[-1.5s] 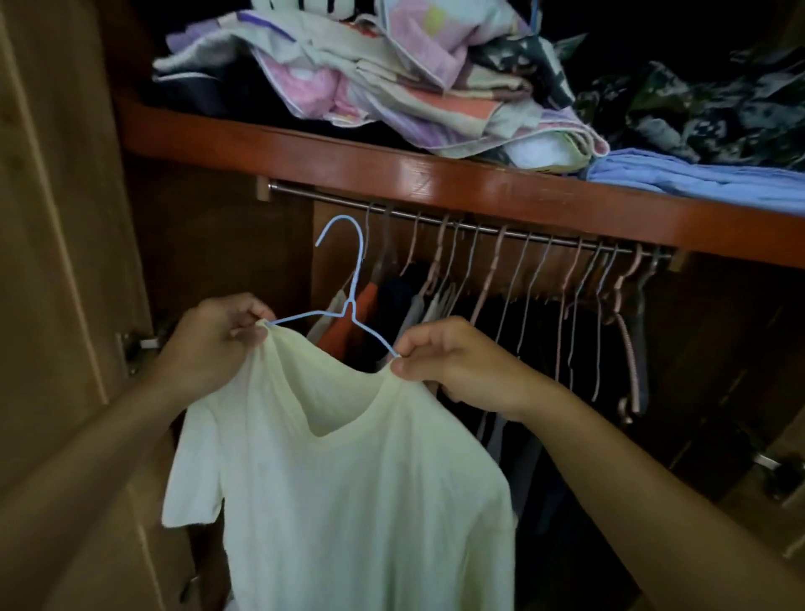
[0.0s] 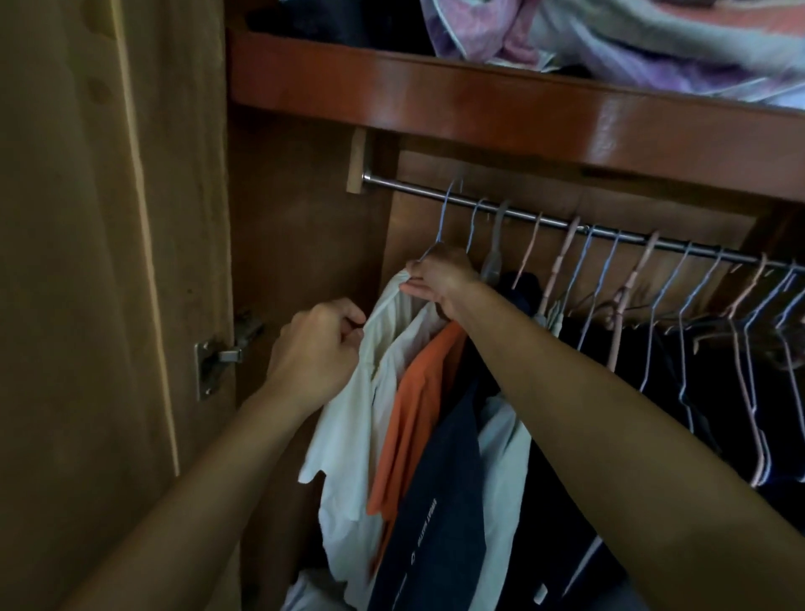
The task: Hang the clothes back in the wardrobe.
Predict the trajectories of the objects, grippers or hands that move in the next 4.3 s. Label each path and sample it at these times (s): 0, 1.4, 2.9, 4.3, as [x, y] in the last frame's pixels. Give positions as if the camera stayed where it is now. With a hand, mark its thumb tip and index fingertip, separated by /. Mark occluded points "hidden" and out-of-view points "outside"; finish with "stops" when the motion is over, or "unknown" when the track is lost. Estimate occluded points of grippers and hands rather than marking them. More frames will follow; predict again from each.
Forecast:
cream T-shirt on blue hanger: [350, 422] [407, 349] hidden hidden
left hand: [358, 325]/[369, 319] [533, 439]/[538, 391] unknown
right hand: [411, 268]/[413, 262] [650, 486]/[637, 452] unknown

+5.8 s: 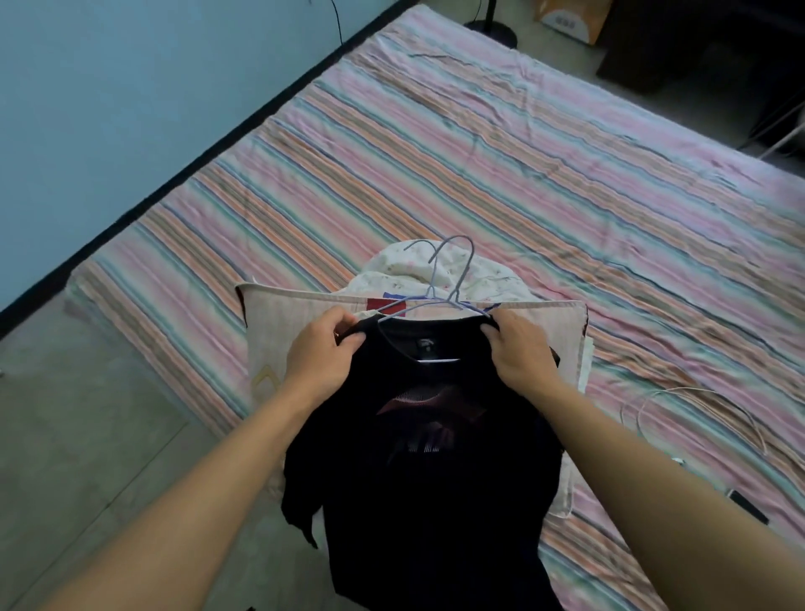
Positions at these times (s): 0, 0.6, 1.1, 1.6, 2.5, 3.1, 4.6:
black printed shirt on blue hanger: [430, 472] outside hidden hidden hidden hidden hidden
left hand: [363, 333]/[361, 334] [136, 579]/outside unknown
right hand: [486, 324]/[491, 331] [494, 450]/[472, 444] unknown

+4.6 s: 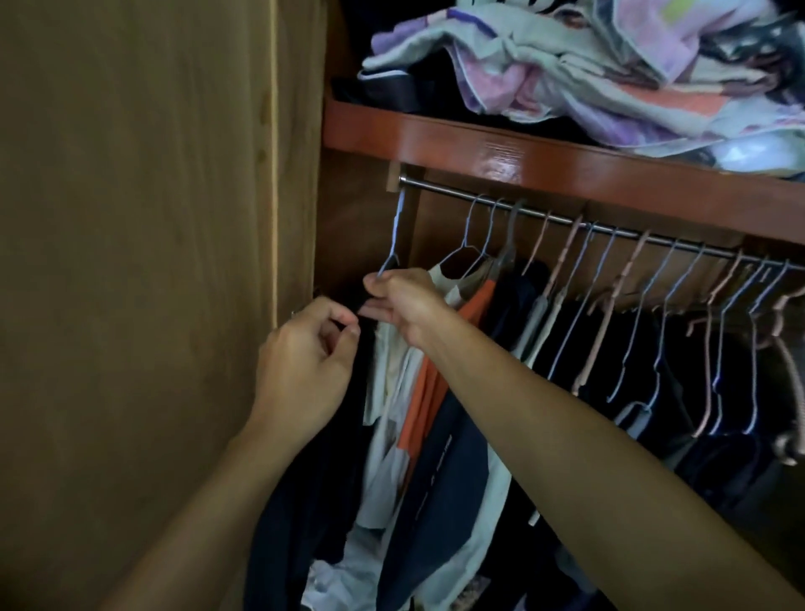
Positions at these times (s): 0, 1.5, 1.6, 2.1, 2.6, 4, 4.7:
black printed shirt on blue hanger: [314, 479] [380, 412] [390, 410] [409, 402] [405, 430] hidden hidden
left hand: [352, 325]/[357, 324] [431, 335]/[434, 334] [442, 333]/[443, 332] [434, 328]/[424, 313] [486, 372]/[471, 366] unknown
right hand: [366, 284]/[366, 281] [430, 265]/[432, 267] [438, 265]/[437, 268] [433, 298]/[454, 290] [514, 372]/[528, 377] unknown

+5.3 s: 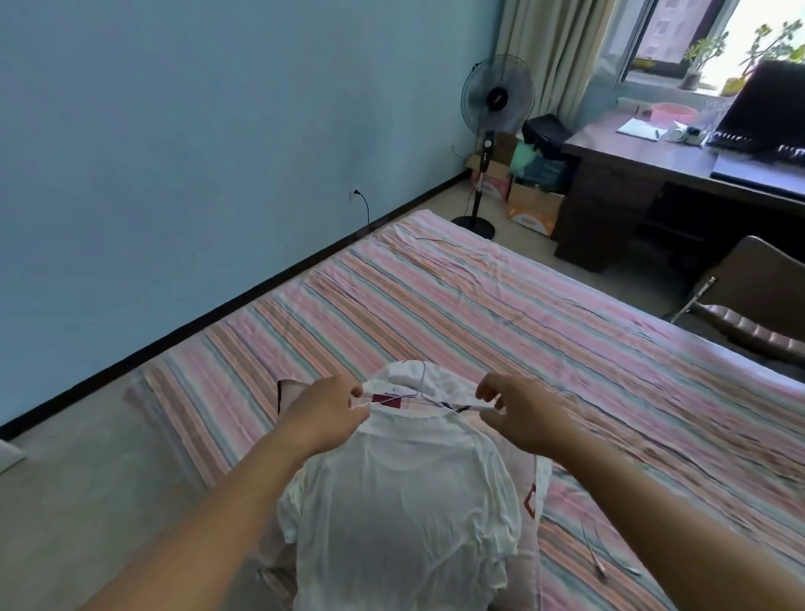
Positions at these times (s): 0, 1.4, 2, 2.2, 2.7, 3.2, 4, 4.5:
white logo T-shirt on blue hanger: [402, 517] [402, 521] [348, 525] [303, 551] outside hidden hidden hidden
left hand: [370, 403]/[364, 393] [343, 418]/[341, 424] [178, 461]/[176, 464] [6, 532]/outside unknown
right hand: [479, 409]/[476, 396] [458, 422]/[457, 428] [401, 419]/[393, 424] [336, 444]/[320, 457] unknown

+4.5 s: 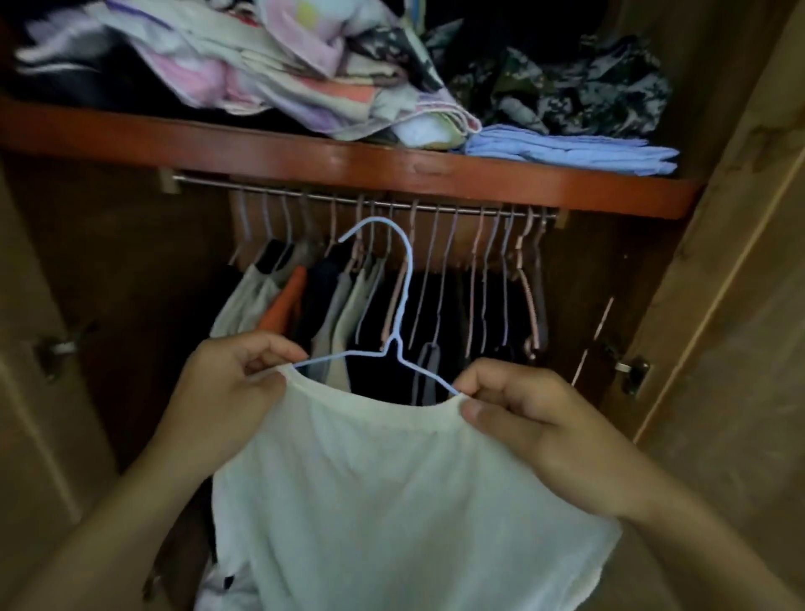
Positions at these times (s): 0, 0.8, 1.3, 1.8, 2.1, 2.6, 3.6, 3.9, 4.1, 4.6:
black printed shirt on blue hanger: [230, 283] [230, 283] [230, 283] [230, 283] [202, 419] [248, 415] [257, 414] [256, 418] [253, 438] [253, 438]
white logo T-shirt on blue hanger: [396, 510] [190, 578] [153, 509] [137, 494] [139, 485] [190, 464] [207, 429] [209, 431] [203, 431] [201, 462]
left hand: [275, 376]/[307, 361] [206, 445]/[186, 455] [13, 444]/[40, 469] outside/[19, 447] outside [104, 383]/[123, 390] [189, 270]/[192, 274] [197, 286]/[195, 289] [200, 296]/[196, 296] [197, 323]/[157, 301]
right hand: [458, 390]/[456, 419] [157, 379]/[157, 386] [171, 329]/[152, 335] [213, 328]/[165, 296] [229, 325]/[199, 312] [264, 323]/[238, 317] [241, 327]/[230, 317] [230, 338]/[224, 325] [234, 336]/[233, 324] [245, 332]/[233, 310]

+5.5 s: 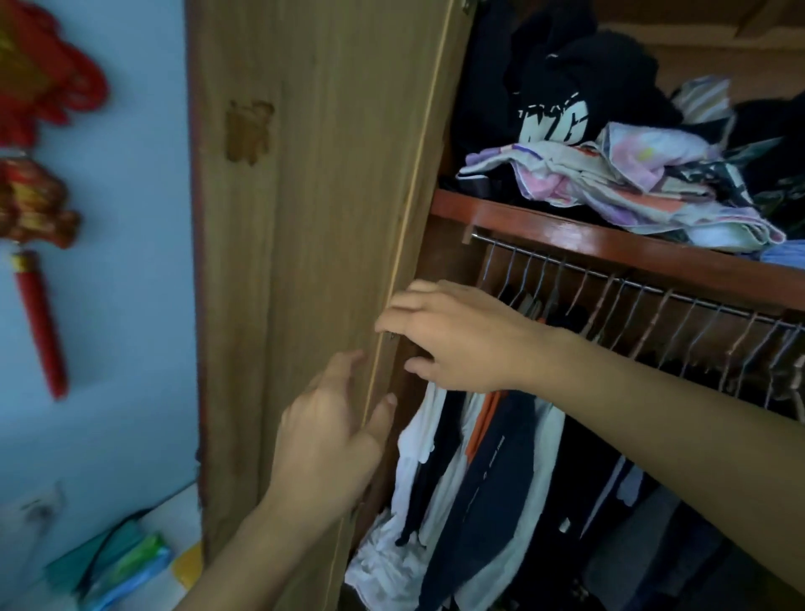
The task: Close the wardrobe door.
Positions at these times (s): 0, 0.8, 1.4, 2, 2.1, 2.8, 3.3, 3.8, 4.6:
red-brown wardrobe door with picture sticker: [308, 277] [308, 277] [363, 245] [466, 280] [474, 284] [503, 306] [515, 310] [527, 292] [527, 292]
left hand: [391, 389]/[370, 342] [253, 400]/[160, 353] [293, 437]/[274, 404] [479, 522]/[443, 436] [499, 525]/[462, 433] [602, 447]/[554, 416] [597, 433]/[568, 410] [583, 421]/[589, 388] unknown
right hand: [403, 360]/[376, 324] [243, 318]/[172, 306] [280, 323]/[289, 354] [500, 372]/[491, 384] [531, 380]/[516, 385] [614, 372]/[575, 352] [623, 347]/[587, 342] [655, 395]/[648, 343] unknown

